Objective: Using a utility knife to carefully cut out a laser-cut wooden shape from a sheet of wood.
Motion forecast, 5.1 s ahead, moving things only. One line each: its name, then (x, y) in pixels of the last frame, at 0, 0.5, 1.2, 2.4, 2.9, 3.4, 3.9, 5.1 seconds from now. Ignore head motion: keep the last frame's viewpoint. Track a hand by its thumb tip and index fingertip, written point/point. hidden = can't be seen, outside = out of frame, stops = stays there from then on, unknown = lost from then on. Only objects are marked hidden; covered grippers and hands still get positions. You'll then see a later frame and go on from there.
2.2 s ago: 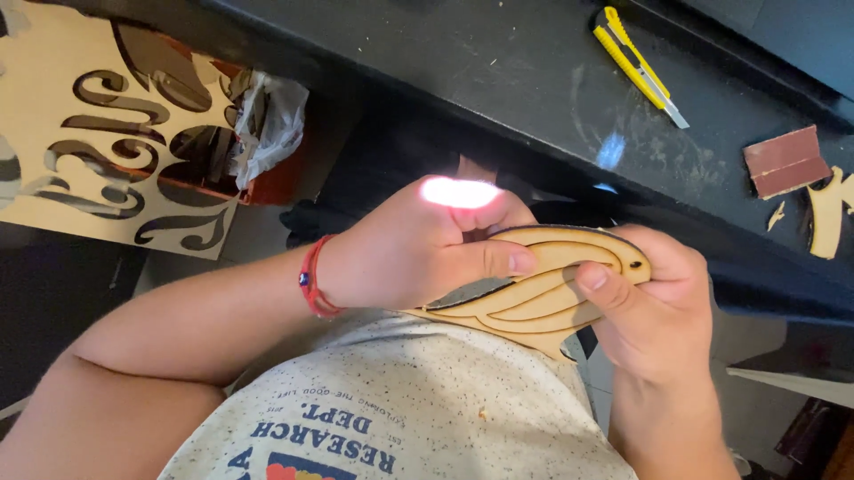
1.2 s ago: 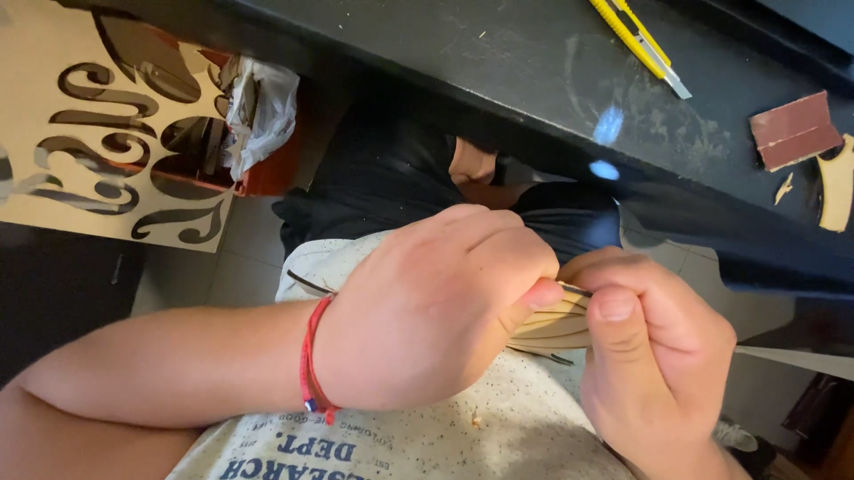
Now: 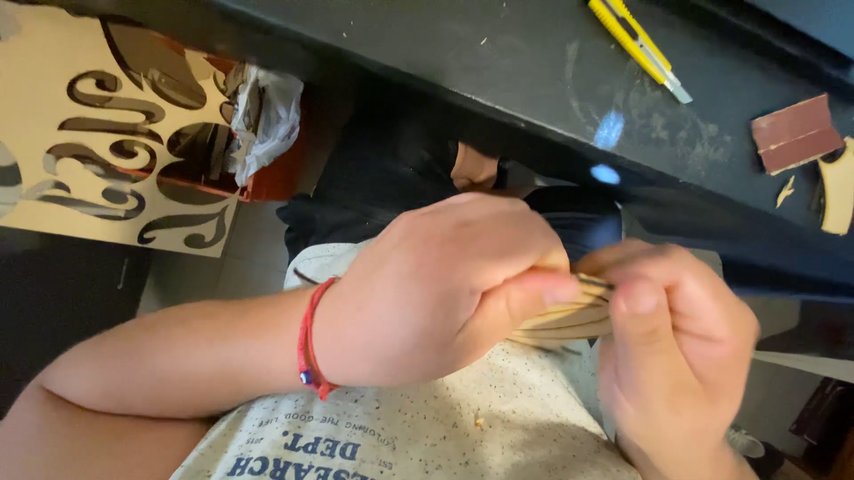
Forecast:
laser-cut wooden piece: (563, 317) (646, 163) (698, 198) (477, 156) (483, 154) (495, 144) (496, 154) (496, 154)
yellow utility knife: (636, 43) (636, 43) (636, 43) (641, 33) (717, 52) outside outside outside
left hand: (571, 289)/(537, 293) (530, 322)/(548, 317) (550, 242)/(532, 245) (554, 76)/(527, 39) (500, 104)/(501, 88) (464, 212)/(500, 86) (468, 156)/(508, 94) (469, 149)/(506, 90)
right hand: (633, 286)/(598, 299) (838, 340)/(677, 240) (567, 253)/(551, 235) (655, 88)/(666, 64) (661, 84)/(697, 68) (580, 53)/(590, 36) (555, 52)/(563, 32) (558, 57)/(562, 41)

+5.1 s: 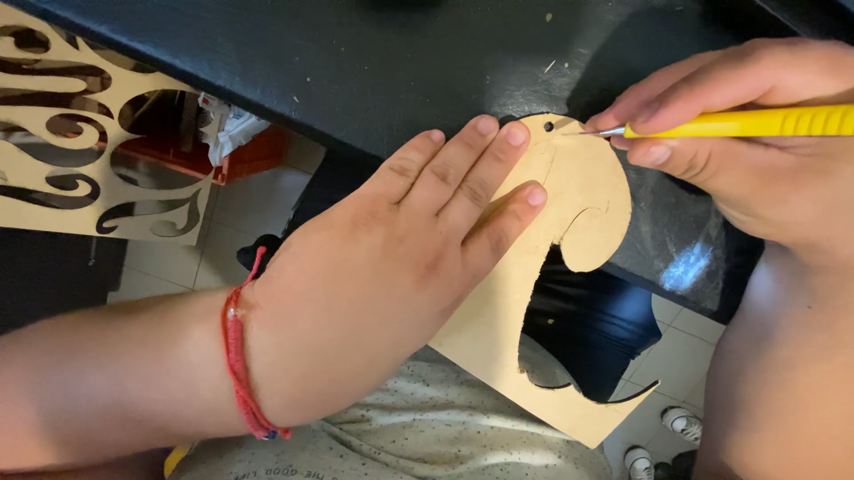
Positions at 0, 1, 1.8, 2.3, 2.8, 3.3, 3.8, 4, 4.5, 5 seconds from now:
yellow utility knife: (761, 124) (760, 134) (773, 153) (771, 148) (770, 156) (777, 155) (782, 166) (778, 163) (787, 167) (790, 167)
left hand: (470, 267)/(535, 191) (469, 270)/(536, 192) (462, 269)/(534, 193) (465, 263)/(536, 191) (460, 263)/(532, 190) (448, 280)/(523, 186) (449, 277)/(523, 188) (453, 266)/(523, 188) stops
right hand: (625, 152)/(636, 129) (612, 164)/(625, 137) (606, 160)/(627, 144) (613, 154)/(638, 138) (614, 152)/(636, 143) (624, 151)/(643, 139) (621, 151)/(638, 145) (618, 151)/(637, 145) (618, 150)/(650, 146) (628, 152)/(655, 141)

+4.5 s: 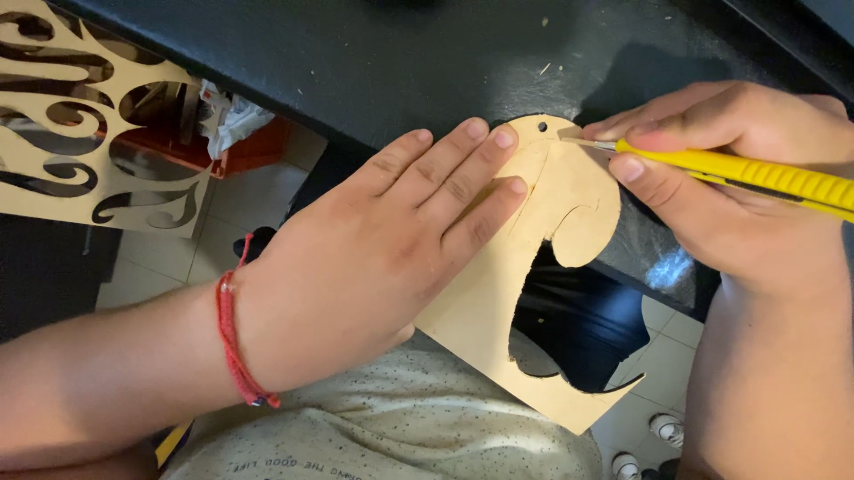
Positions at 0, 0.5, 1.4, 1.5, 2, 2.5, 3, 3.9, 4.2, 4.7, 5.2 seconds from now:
yellow utility knife: (758, 175) (761, 175) (741, 194) (739, 194) (739, 200) (728, 227) (707, 256) (699, 272) (700, 273) (690, 287) (676, 311)
left hand: (449, 262)/(517, 187) (448, 260)/(518, 188) (454, 260)/(518, 187) (454, 260)/(517, 188) (453, 258)/(519, 187) (455, 259)/(519, 187) (464, 252)/(523, 183) (469, 249)/(524, 181) (473, 240)/(520, 182) (466, 242)/(523, 179) (473, 242)/(525, 177)
right hand: (606, 155)/(636, 152) (616, 157)/(641, 148) (592, 158)/(628, 157) (591, 158)/(621, 160) (591, 165)/(625, 167) (584, 172)/(616, 176) (597, 172)/(621, 205) (595, 172)/(614, 180) (596, 174)/(608, 191) (597, 184)/(610, 190) (595, 201)/(627, 211)

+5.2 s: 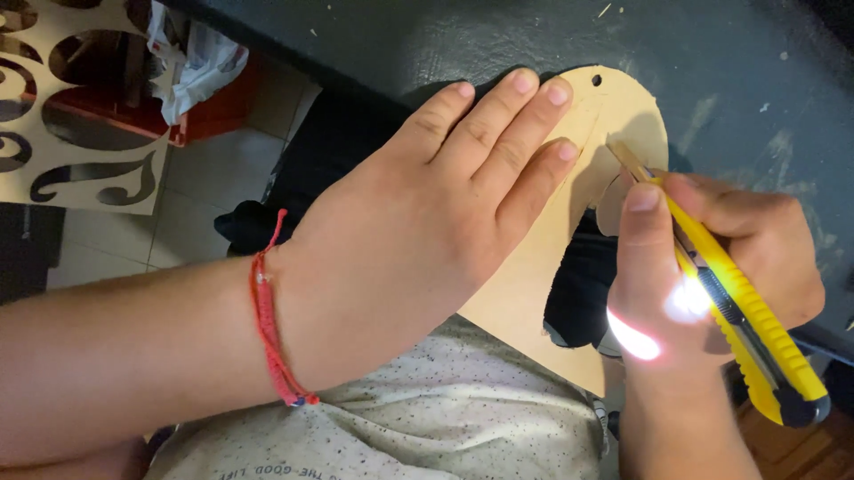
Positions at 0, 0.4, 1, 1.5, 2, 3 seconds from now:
yellow utility knife: (727, 293) (733, 292) (726, 293) (710, 310) (700, 323) outside
left hand: (503, 219)/(568, 144) (520, 219)/(576, 141) (520, 215)/(579, 140) (526, 214)/(575, 140) (522, 220)/(574, 140) (455, 277)/(558, 160)
right hand: (642, 173)/(669, 184) (652, 172)/(634, 193) (649, 176)/(634, 184) (649, 194)/(632, 198) (628, 202)/(620, 216) outside/(824, 415)

